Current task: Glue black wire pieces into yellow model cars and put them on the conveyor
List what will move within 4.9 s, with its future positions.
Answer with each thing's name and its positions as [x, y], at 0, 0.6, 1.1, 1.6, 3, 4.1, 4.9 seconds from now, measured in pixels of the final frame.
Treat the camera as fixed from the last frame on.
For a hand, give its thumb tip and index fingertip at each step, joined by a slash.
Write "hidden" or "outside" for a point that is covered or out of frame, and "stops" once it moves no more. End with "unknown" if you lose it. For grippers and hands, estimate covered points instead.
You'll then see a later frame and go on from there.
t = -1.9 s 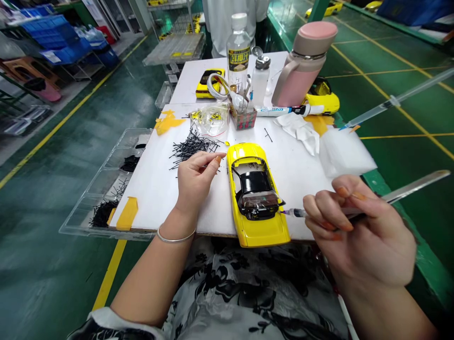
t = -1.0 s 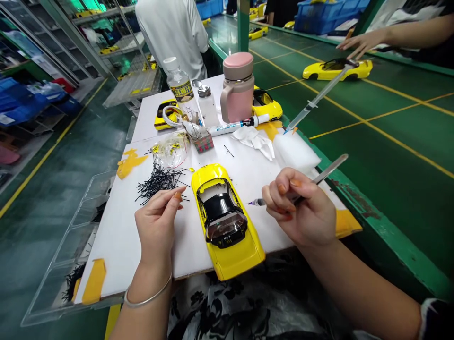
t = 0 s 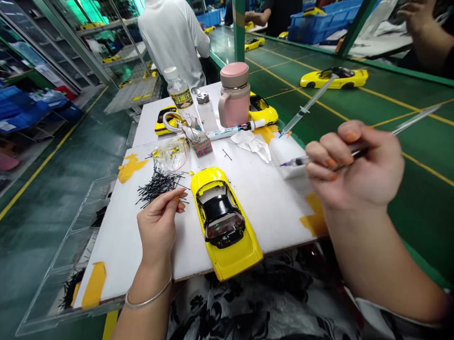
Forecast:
glue syringe with purple tip: [319, 160] [313, 135] stops
metal tweezers: [394, 132] [451, 137] [297, 310] [264, 249] [265, 247] [261, 169] [243, 169]
thin black wire piece: [182, 193] [170, 225] [242, 285] [234, 238] [231, 236] hidden hidden
left hand: [178, 196]/[181, 190] [171, 224]/[172, 224] [238, 293]/[246, 289] [191, 249]/[194, 243] [215, 242]/[201, 202] [218, 234]/[199, 206] [212, 233]/[201, 213]
right hand: [346, 125]/[351, 142] [383, 117]/[359, 120] [254, 276]/[242, 288] [245, 235]/[241, 241] [250, 236]/[241, 235] [241, 179]/[243, 177] [230, 175]/[231, 176]

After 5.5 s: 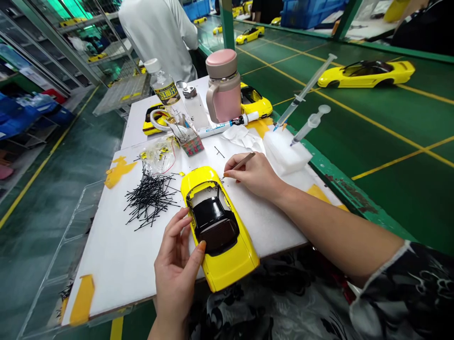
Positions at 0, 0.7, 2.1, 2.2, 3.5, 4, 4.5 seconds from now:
metal tweezers: [238, 165] [238, 166] [239, 165] [242, 163] [270, 196] stops
right hand: [224, 173]/[225, 175] [224, 175]/[225, 176] [225, 174]/[226, 176] [227, 172]/[228, 174] [246, 200]/[249, 201] stops

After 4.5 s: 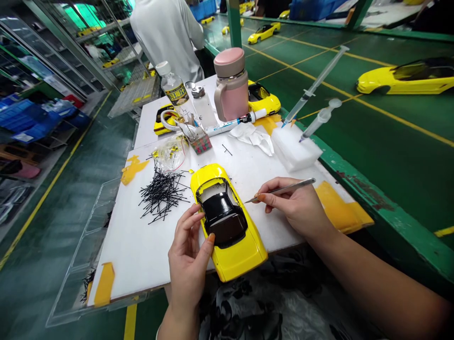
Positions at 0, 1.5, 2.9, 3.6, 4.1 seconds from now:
yellow model car with black roof: [226, 221] [225, 220] [226, 221] [222, 224] [242, 241]
metal tweezers: [280, 191] [282, 191] [282, 189] [237, 191] [298, 186]
left hand: [212, 233]/[204, 216] [211, 233]/[204, 217] [211, 232]/[204, 216] [200, 231]/[189, 212] [181, 232]/[171, 213]
right hand: [255, 194]/[257, 196] [256, 195]/[258, 197] [261, 189]/[264, 190] [218, 214]/[240, 213] [249, 228]/[272, 206]

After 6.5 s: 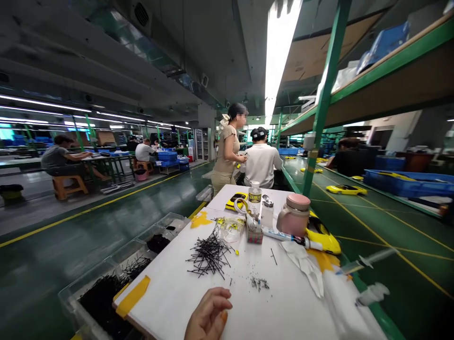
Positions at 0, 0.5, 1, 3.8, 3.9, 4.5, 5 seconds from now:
yellow model car with black roof: hidden hidden outside [273, 317] [270, 315] stops
glue syringe with purple tip: [370, 296] [370, 296] [370, 296] hidden hidden [280, 330] [276, 327]

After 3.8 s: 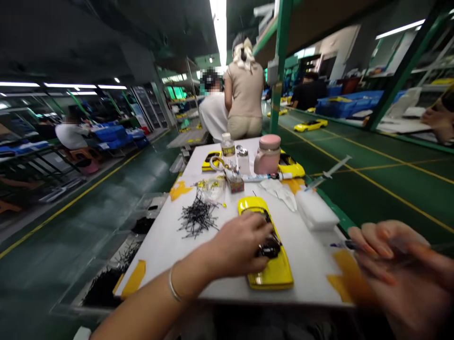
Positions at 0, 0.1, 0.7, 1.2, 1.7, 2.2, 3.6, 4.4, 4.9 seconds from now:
glue syringe with purple tip: hidden hidden [286, 261] [282, 259] [302, 256] [308, 256] [315, 235] [312, 237] [355, 210]
metal tweezers: hidden hidden [315, 262] [308, 260] [335, 248] [343, 247] [350, 228] [347, 226] [399, 204]
left hand: [269, 256]/[274, 231] [266, 244]/[267, 217] [229, 210]/[230, 209] [230, 210]/[232, 210] [229, 210]/[231, 208] [229, 211]/[231, 209] [228, 211]/[226, 208] [227, 211]/[224, 208] [228, 207]/[222, 200]

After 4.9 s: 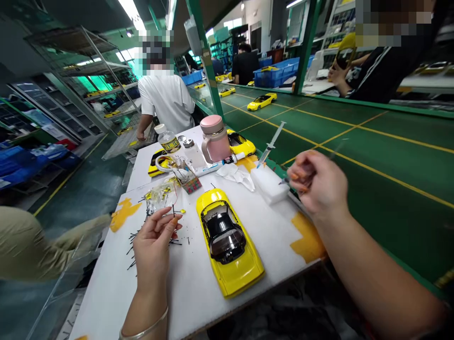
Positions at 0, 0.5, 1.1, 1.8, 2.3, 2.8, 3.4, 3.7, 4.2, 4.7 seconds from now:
yellow model car with black roof: [227, 240] [227, 240] [227, 240] [227, 240] [225, 238] [226, 237] [223, 239] [221, 241] [220, 249] [220, 249]
metal tweezers: [329, 159] [354, 250] [282, 299] [265, 263] [261, 260] [269, 265] [270, 261] [235, 245] [183, 220] [190, 220]
thin black wire piece: [174, 211] [200, 257] [239, 296] [233, 258] [231, 257] [235, 255] [233, 252] hidden hidden hidden
left hand: [178, 218]/[171, 209] [198, 266]/[195, 251] [226, 306]/[228, 298] [201, 267]/[194, 248] [219, 257]/[199, 225] [220, 256]/[203, 224] [219, 259]/[201, 226] [218, 267]/[199, 233] [217, 295]/[230, 311] [221, 295]/[234, 311]
right hand: [307, 150]/[306, 163] [293, 233]/[288, 220] [250, 285]/[247, 290] [242, 251]/[242, 255] [242, 248]/[241, 253] [251, 251]/[243, 250] [255, 252]/[246, 252] unknown

